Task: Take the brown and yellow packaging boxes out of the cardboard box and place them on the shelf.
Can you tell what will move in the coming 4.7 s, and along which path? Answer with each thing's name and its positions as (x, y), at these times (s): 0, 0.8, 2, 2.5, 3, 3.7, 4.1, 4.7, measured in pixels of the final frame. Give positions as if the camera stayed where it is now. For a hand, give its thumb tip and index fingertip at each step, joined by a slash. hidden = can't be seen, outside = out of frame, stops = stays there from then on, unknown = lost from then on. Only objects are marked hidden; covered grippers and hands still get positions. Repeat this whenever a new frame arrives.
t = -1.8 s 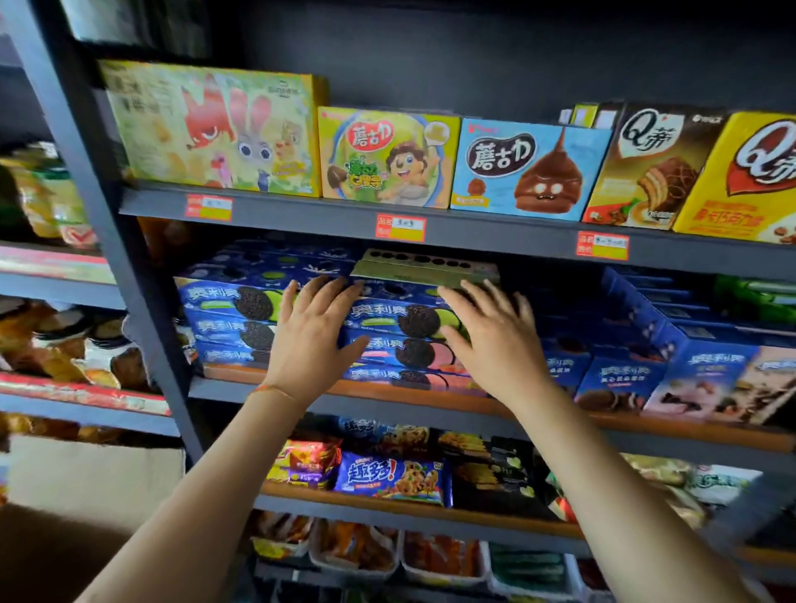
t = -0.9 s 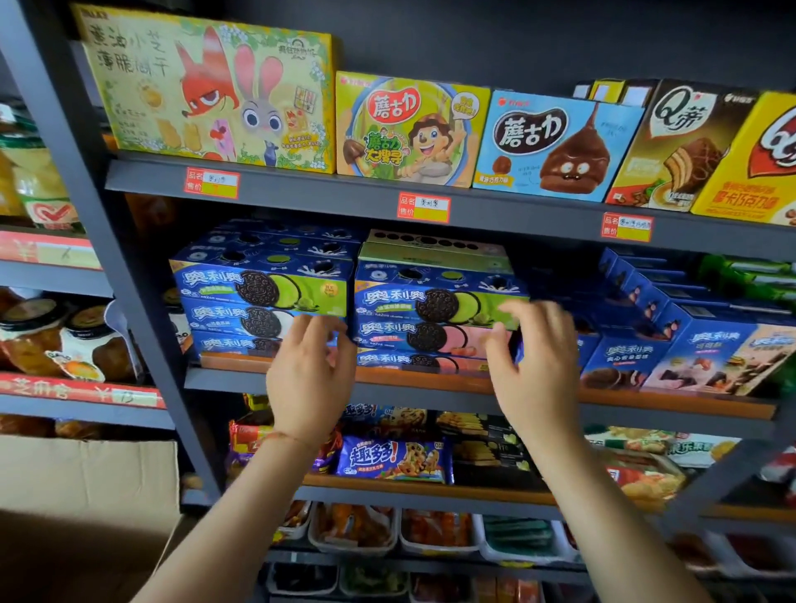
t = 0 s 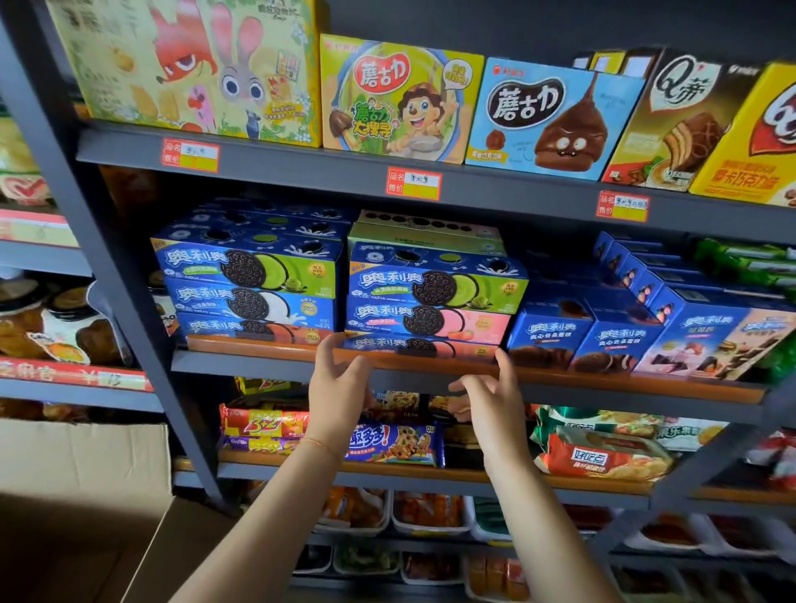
left hand: (362, 362)/(349, 332) (370, 356)/(349, 317) (367, 356)/(349, 321) (372, 354)/(348, 307) (376, 335)/(346, 286) (380, 338)/(350, 301) (394, 340)/(348, 301) (393, 342)/(353, 306)
right hand: (467, 379)/(496, 342) (480, 375)/(504, 336) (490, 373)/(503, 337) (501, 364)/(514, 327) (499, 344)/(518, 304) (514, 349)/(519, 327) (497, 355)/(510, 334) (496, 356)/(492, 335)

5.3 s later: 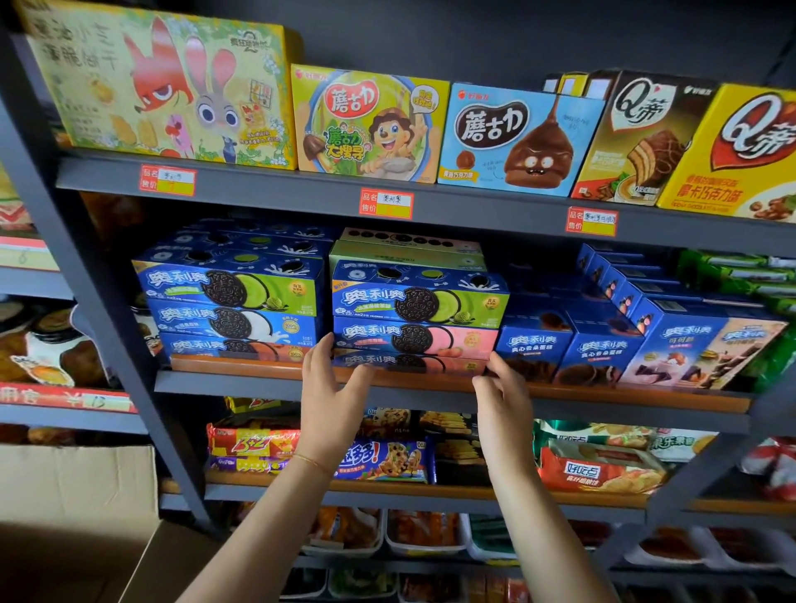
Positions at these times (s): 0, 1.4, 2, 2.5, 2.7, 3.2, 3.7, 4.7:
left hand: (369, 361)/(335, 328) (381, 327)/(359, 303) (376, 322)/(359, 295) (380, 320)/(353, 296) (379, 320)/(352, 289) (376, 321)/(355, 295) (378, 314)/(346, 283) (373, 329)/(352, 298)
right hand: (480, 374)/(488, 348) (406, 330)/(409, 248) (407, 330)/(411, 250) (412, 329)/(420, 254) (424, 327)/(448, 236) (439, 320)/(469, 251) (441, 313)/(483, 241) (352, 268)/(382, 237)

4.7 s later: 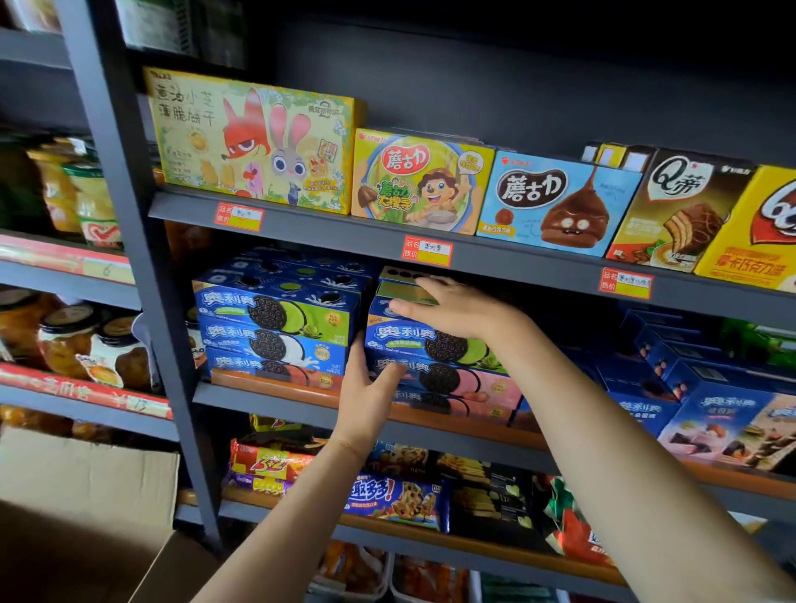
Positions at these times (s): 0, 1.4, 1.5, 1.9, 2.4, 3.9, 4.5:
blue and green Oreo box: (439, 342) (456, 341) stops
blue and pink Oreo box: (440, 378) (356, 362) stops
blue and green Oreo box: (270, 308) (268, 307) (270, 308) (274, 311) (280, 311) (284, 313) (287, 314)
left hand: (402, 364)/(385, 333) (251, 326)/(193, 307) (258, 328)/(205, 305) (251, 346)/(212, 312) (225, 311)/(226, 300) (249, 306)/(238, 297) (263, 325)/(253, 304)
right hand: (388, 305)/(418, 277) (242, 332)/(267, 250) (247, 339)/(267, 255) (267, 340)/(268, 257) (272, 341)/(273, 258) stops

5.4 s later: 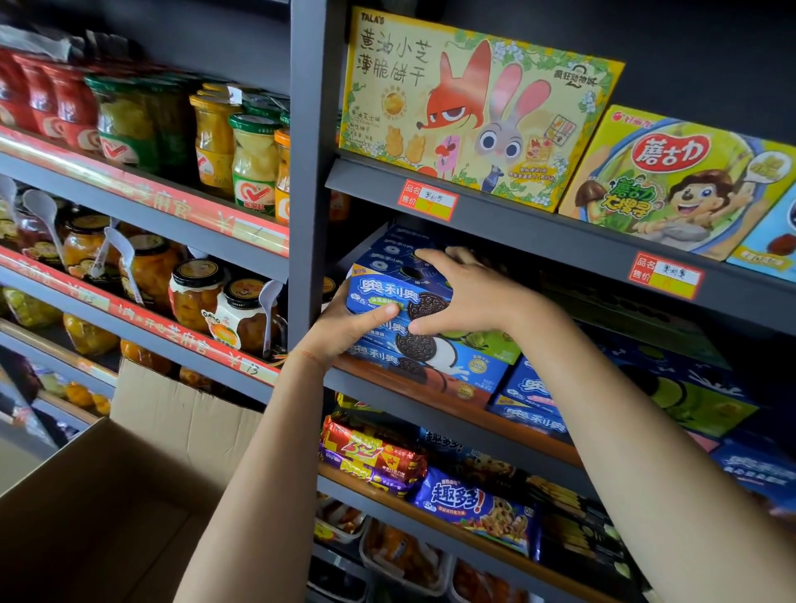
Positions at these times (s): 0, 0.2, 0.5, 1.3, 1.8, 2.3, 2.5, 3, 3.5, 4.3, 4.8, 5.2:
left hand: (399, 309)/(385, 283) (396, 297)/(381, 280) (393, 300)/(378, 278) (395, 302)/(393, 289) (396, 305)/(394, 290) (407, 319)/(391, 298) (402, 327)/(376, 302) (388, 313)/(366, 290) (368, 320)/(354, 296) (350, 354)/(356, 309) stops
right hand: (410, 330)/(416, 248) (404, 326)/(414, 248) (402, 325)/(414, 249) (408, 326)/(416, 248) (409, 327)/(416, 250) (421, 320)/(431, 249) (441, 327)/(449, 261) (445, 314)/(460, 261) (491, 415)/(509, 377) (471, 420)/(509, 367) (475, 423)/(503, 373) (477, 423)/(504, 371)

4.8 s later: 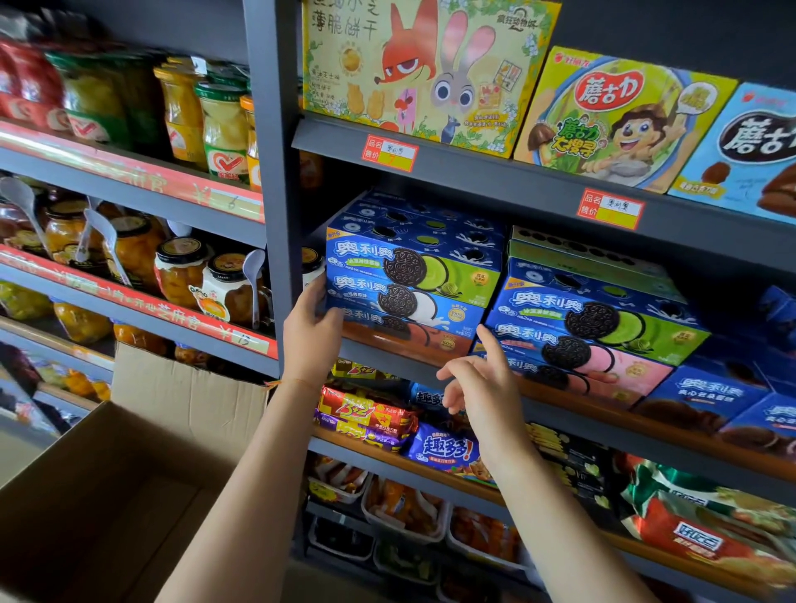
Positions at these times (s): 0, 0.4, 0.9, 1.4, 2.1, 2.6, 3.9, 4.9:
blue and pink Oreo box: (560, 379) (560, 379) (560, 379) (560, 379) (560, 379) (589, 385) (599, 385) (610, 386)
left hand: (334, 311)/(331, 273) (334, 309)/(330, 272) (340, 304)/(327, 259) (358, 305)/(339, 276) (520, 379)/(503, 334) (513, 378)/(487, 328) (517, 370)/(490, 327) (512, 364)/(491, 330)
right hand: (451, 367)/(477, 321) (453, 366)/(478, 319) (458, 349)/(488, 296) (494, 356)/(504, 326) (639, 405)/(681, 369) (620, 407)/(676, 367) (640, 398)/(677, 360) (655, 398)/(678, 359)

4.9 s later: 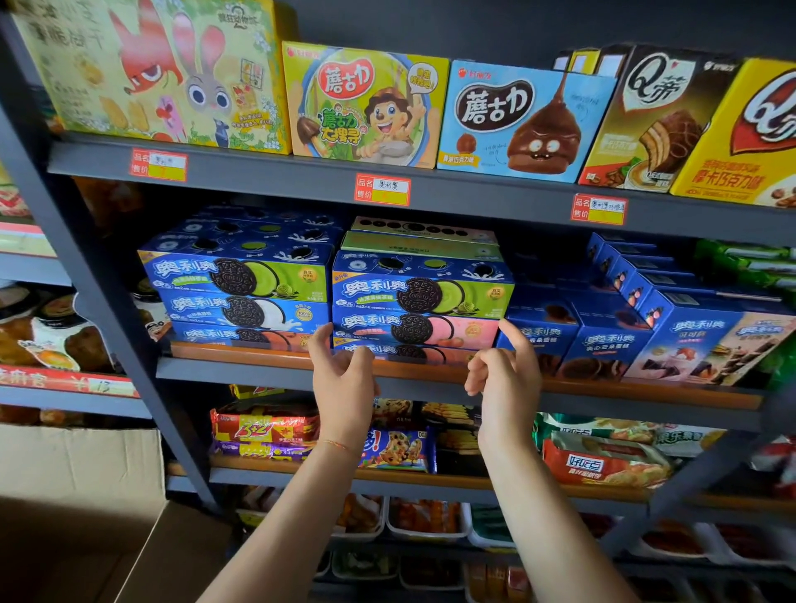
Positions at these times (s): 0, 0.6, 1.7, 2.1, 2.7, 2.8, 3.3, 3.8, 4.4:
blue and green Oreo box: (422, 288) (422, 288) (422, 288) (422, 288) (422, 288) (422, 288) (430, 290) (392, 287) (392, 287)
left hand: (361, 351)/(339, 322) (371, 375)/(347, 337) (367, 374)/(342, 338) (369, 374)/(342, 338) (371, 341)/(337, 291) (374, 341)/(339, 292) (421, 309)/(420, 254) (527, 331)/(528, 286) (556, 358)/(555, 319)
right hand: (486, 353)/(500, 314) (480, 386)/(490, 350) (468, 387)/(485, 348) (467, 386)/(487, 346) (493, 311)/(521, 277) (485, 310)/(517, 272) (480, 313)/(511, 269) (546, 355)/(571, 293) (587, 362)/(594, 313)

